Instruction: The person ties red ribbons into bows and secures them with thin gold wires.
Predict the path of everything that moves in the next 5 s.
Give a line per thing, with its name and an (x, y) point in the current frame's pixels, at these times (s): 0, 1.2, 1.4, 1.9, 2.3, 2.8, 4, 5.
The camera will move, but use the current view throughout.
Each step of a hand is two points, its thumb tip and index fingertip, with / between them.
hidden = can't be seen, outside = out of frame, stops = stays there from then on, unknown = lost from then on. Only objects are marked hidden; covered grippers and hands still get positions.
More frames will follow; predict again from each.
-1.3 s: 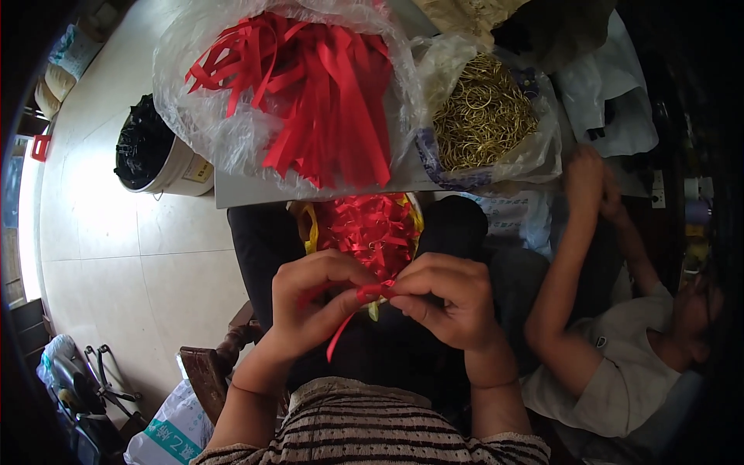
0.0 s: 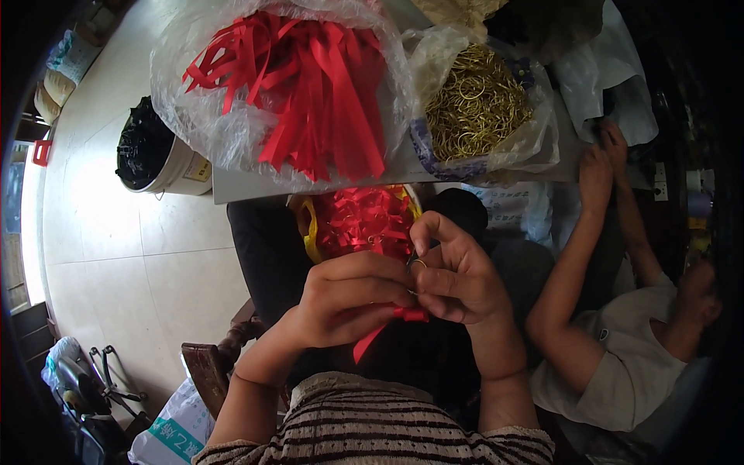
red ribbon bow: (402, 315) (360, 306) (375, 330) (368, 302) (374, 338) (374, 321) (385, 292) (388, 297)
thin gold wire hook: (416, 274) (377, 303) (382, 311) (382, 321) (382, 329) (379, 302) hidden hidden
left hand: (393, 308)/(406, 297) (357, 299)/(361, 295) (373, 318)/(374, 311) (367, 304)/(365, 297) (374, 341)/(378, 327) (374, 322)/(370, 314) (376, 298)/(379, 294) (385, 311)/(376, 307)
right hand: (426, 274)/(419, 247) (381, 302)/(384, 298) (386, 303)/(384, 299) (385, 312)/(384, 301) (380, 335)/(385, 328) (380, 318)/(387, 311) (386, 295)/(398, 287) (395, 282)/(398, 285)

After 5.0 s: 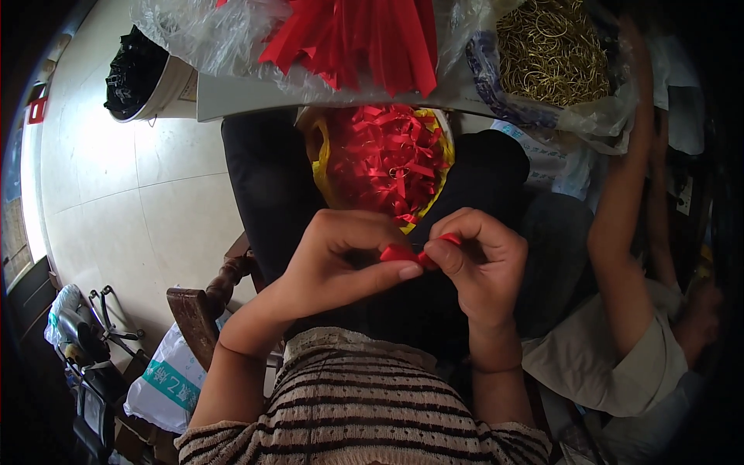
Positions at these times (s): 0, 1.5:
left hand: (414, 274)/(403, 267) (411, 252)/(404, 258)
right hand: (434, 239)/(435, 241) (433, 264)/(449, 243)

